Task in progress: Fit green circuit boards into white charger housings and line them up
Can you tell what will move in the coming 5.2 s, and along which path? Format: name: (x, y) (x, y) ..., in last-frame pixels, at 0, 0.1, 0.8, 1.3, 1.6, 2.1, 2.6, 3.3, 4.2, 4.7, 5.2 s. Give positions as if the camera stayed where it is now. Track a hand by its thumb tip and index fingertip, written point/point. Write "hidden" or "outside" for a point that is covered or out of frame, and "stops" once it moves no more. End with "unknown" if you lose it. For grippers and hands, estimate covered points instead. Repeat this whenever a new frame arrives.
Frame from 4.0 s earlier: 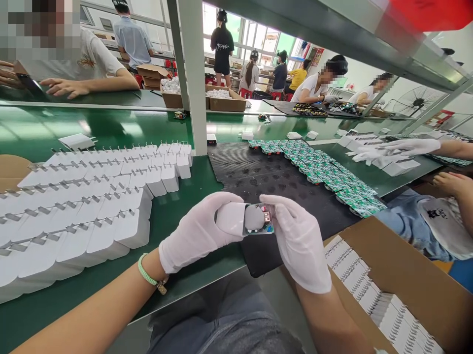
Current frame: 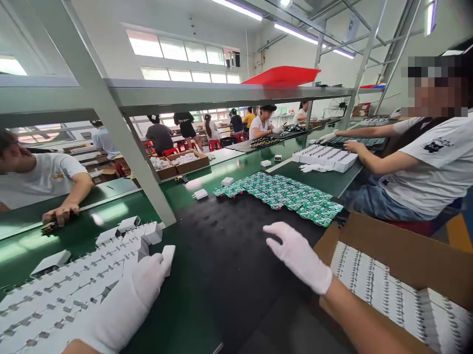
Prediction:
white charger housing: hidden hidden (183, 266) (183, 266) (182, 267) (196, 274) (196, 291) (178, 324) (171, 333) (172, 343) (174, 353)
green circuit board: hidden hidden hidden hidden (266, 215) (254, 260) (250, 266) (219, 297) (194, 315) (187, 332) (187, 347)
right hand: (269, 240)/(263, 230) (278, 223)/(275, 216) (273, 210)/(277, 207) (271, 209)/(274, 208) (262, 212)/(264, 216) (247, 247)/(249, 252) (259, 270)/(246, 260) (236, 302)/(205, 283) (214, 305)/(180, 310) (205, 324)/(166, 326) outside/(170, 297)

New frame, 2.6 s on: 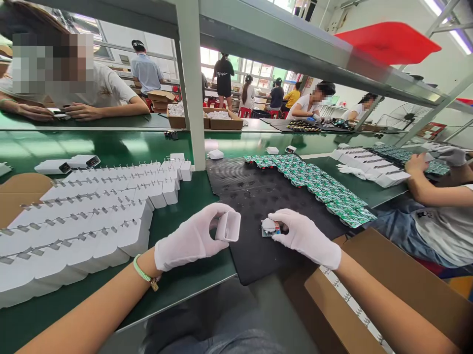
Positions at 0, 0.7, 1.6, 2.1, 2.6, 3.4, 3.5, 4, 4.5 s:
white charger housing: (228, 226) (224, 241) (210, 246) (212, 253) (213, 260) (210, 249) (211, 239) (213, 231) (222, 238)
green circuit board: (271, 228) (260, 237) (238, 240) (231, 250) (225, 261) (224, 254) (226, 245) (220, 243) (227, 248)
left hand: (229, 241)/(234, 219) (218, 246)/(236, 253) (218, 218)/(226, 254) unknown
right hand: (278, 234)/(269, 222) (270, 247)/(256, 220) (254, 240)/(231, 231) (242, 251)/(219, 238) (226, 301)/(221, 218) (217, 246)/(205, 226) (219, 237)/(213, 216) (216, 239)/(218, 209) (226, 249)/(218, 213)

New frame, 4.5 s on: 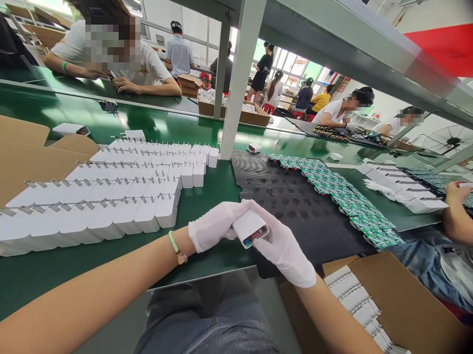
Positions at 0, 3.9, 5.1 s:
right hand: (250, 238)/(246, 203) (318, 200)/(313, 198) (318, 186)/(320, 186)

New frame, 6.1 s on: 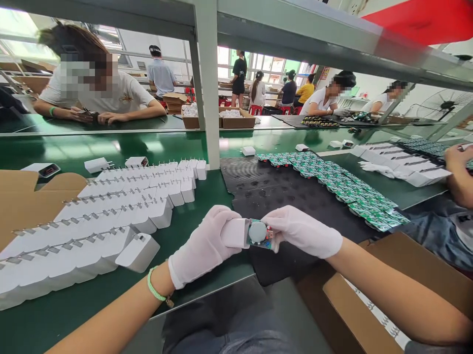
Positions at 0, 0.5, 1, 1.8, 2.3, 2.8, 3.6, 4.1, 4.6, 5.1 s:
white charger housing: (235, 233) (233, 235) (227, 238) (226, 244) (230, 247) (231, 252) (163, 157) (191, 165) (172, 163) (172, 163)
green circuit board: (261, 234) (256, 236) (259, 239) (257, 247) (248, 247) (251, 254) (176, 143) hidden hidden hidden
white charger housing: (137, 252) (137, 252) (137, 252) (137, 252) (137, 252) (137, 252) (137, 252) (175, 243) (207, 236) (235, 229)
left hand: (239, 244)/(240, 222) (237, 237)/(242, 223) (242, 243)/(243, 221) (249, 257)/(244, 223) (250, 254)/(246, 225) (249, 253)/(251, 233) (175, 159)/(170, 140) (205, 152)/(202, 149) (133, 267)/(155, 252) (232, 240)/(229, 230)
right hand: (260, 221)/(263, 238) (251, 224)/(261, 241) (263, 221)/(246, 217) (247, 266)/(247, 221) (258, 249)/(240, 214) (249, 245)/(233, 234) unknown

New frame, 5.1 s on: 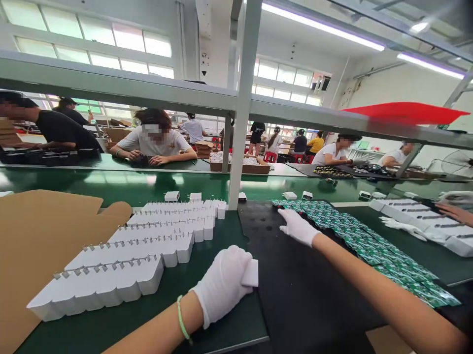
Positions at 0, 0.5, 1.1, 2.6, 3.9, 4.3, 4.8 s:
white charger housing: (251, 273) (242, 269) (241, 268) (243, 262) (244, 281) (246, 286) (245, 284)
green circuit board: hidden hidden (273, 223) (277, 266) (262, 287) (260, 292) (257, 291)
left hand: (247, 286)/(244, 273) (249, 291)/(239, 271) (247, 287)/(239, 268) (248, 279)/(247, 250) (259, 303)/(253, 264) (260, 310)/(256, 270) (260, 317)/(257, 270)

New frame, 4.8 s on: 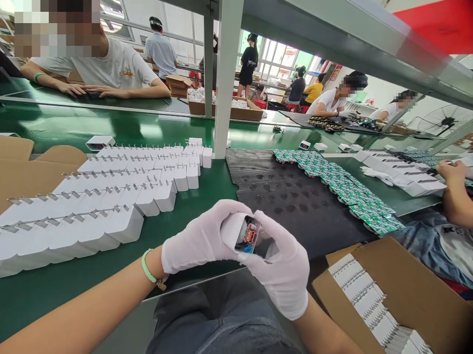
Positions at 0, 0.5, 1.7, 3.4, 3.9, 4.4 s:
white charger housing: (236, 231) (235, 234) (236, 236) (207, 116) (199, 122) (190, 129)
white charger housing: hidden hidden hidden hidden (205, 157) (238, 179)
left hand: (251, 256)/(249, 216) (252, 258)/(250, 219) (249, 252)/(250, 217) (214, 125)/(209, 122) (207, 147)/(204, 144) (236, 186)/(236, 174)
right hand: (241, 242)/(251, 215) (251, 254)/(262, 223) (247, 247)/(254, 221) unknown

